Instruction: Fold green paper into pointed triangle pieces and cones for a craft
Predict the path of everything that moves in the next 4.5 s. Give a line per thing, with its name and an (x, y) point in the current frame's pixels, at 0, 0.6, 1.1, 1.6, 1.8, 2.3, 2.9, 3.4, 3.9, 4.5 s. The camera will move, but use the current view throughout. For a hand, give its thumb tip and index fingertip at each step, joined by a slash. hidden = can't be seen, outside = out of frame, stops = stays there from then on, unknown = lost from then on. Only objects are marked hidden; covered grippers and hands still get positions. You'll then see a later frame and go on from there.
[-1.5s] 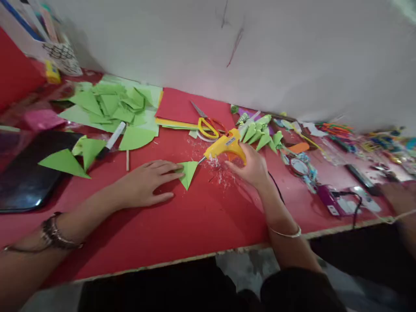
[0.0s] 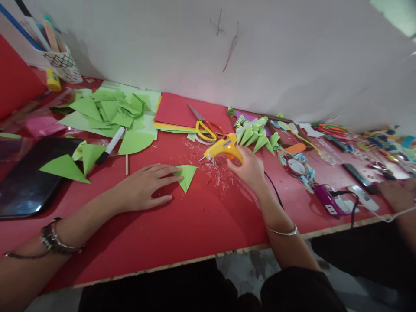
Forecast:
yellow hot glue gun: (223, 147) (233, 151) (232, 150) (236, 152) stops
folded green paper triangle: (187, 176) (184, 175) (185, 172) (192, 174) (194, 177) (197, 182) (196, 184) (197, 183) (194, 185) (194, 187)
left hand: (171, 197)/(184, 179) (175, 175)/(170, 157) (180, 167)/(180, 155) (187, 173)/(184, 177) (190, 176)/(186, 181) (195, 180)/(192, 185) (195, 180)/(192, 186) (190, 172)/(193, 184) (196, 184)/(193, 183) (197, 184)/(194, 186)
right hand: (228, 159)/(233, 146) (236, 155)/(242, 154) (238, 152)/(235, 151) (209, 171)/(202, 171) (205, 178)/(198, 176) (203, 183)/(198, 184) (201, 185)/(199, 186) (201, 184)/(204, 186) (198, 187)/(200, 190) (197, 187)/(202, 192)

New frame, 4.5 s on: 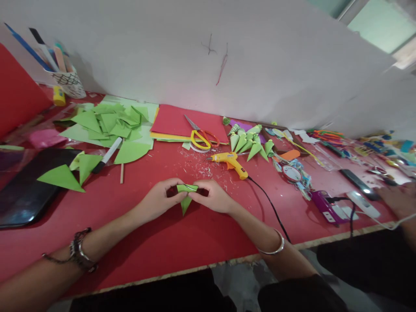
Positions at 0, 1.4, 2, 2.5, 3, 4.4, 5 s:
folded green paper triangle: (186, 195) (185, 200) (185, 199) (184, 198) (184, 199) (196, 173) (194, 169)
left hand: (189, 192)/(187, 194) (184, 184)/(181, 182) (175, 174)/(171, 180) (133, 129)/(135, 133) unknown
right hand: (189, 195)/(195, 200) (188, 199)/(190, 203) (189, 197)/(192, 202) (189, 196)/(193, 201) (188, 196)/(194, 201) (198, 176)/(201, 189) (197, 176)/(199, 191)

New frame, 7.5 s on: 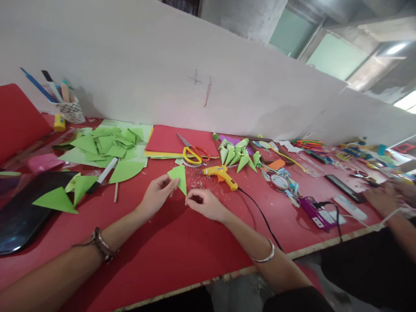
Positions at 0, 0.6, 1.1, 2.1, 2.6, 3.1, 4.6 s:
folded green paper triangle: (179, 178) (176, 175) (178, 178) (182, 200) (191, 187) (194, 188) (174, 195)
left hand: (180, 180)/(173, 190) (176, 178)/(171, 187) (179, 180)/(172, 190) (187, 196)/(193, 199) (186, 192)/(180, 200) (184, 190)/(180, 198) (171, 198)/(162, 212)
right hand: (188, 202)/(188, 206) (187, 201)/(185, 203) (191, 192)/(195, 203) (187, 197)/(189, 201) (193, 190)/(198, 196) (195, 188)/(198, 198) (207, 184)/(205, 195)

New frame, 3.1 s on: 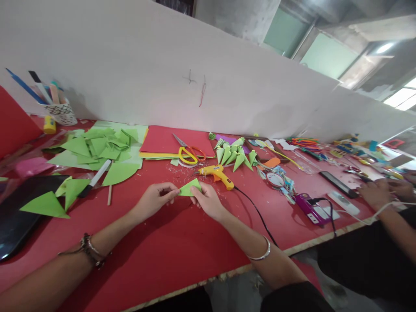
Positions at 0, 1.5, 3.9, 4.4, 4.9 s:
folded green paper triangle: (190, 188) (169, 196) (153, 139) (145, 139) (158, 154)
scissors with yellow and red handles: (187, 152) (187, 152) (198, 125) (202, 180) (204, 192)
left hand: (180, 191)/(176, 199) (166, 199)/(158, 214) (145, 152)/(146, 154) (144, 155)/(148, 156) (156, 159)/(157, 168)
right hand: (191, 188)/(194, 198) (202, 184)/(201, 195) (192, 133)/(191, 134) (190, 188)/(196, 189) (192, 211)/(194, 199)

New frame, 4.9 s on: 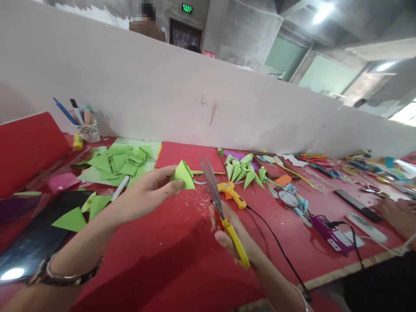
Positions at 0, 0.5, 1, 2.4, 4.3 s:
folded green paper triangle: (183, 177) (183, 180) (183, 182) (184, 186) (157, 204)
scissors with yellow and red handles: (221, 212) (215, 221) (213, 221) (213, 222) (218, 214)
left hand: (182, 182)/(182, 189) (183, 179)/(170, 199) (185, 181)/(173, 200) (188, 182)/(175, 200) (188, 208)/(185, 204)
right hand: (213, 233)/(212, 219) (208, 239)/(206, 227) (204, 240)/(207, 226) (207, 234)/(210, 230) (211, 222)/(217, 234)

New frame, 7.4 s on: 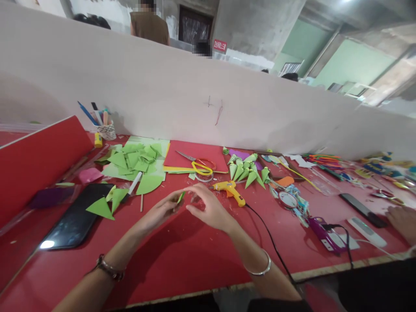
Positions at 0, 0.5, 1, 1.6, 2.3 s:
folded green paper triangle: (180, 198) (178, 207) (183, 208) (187, 213) (187, 212)
left hand: (177, 204)/(185, 194) (186, 216)/(194, 203) (184, 222)/(187, 217) (183, 226)/(178, 232) (181, 222)/(171, 233)
right hand: (190, 205)/(184, 192) (189, 215)/(182, 206) (187, 213)/(186, 218) (185, 230)/(182, 231) (185, 219)/(189, 230)

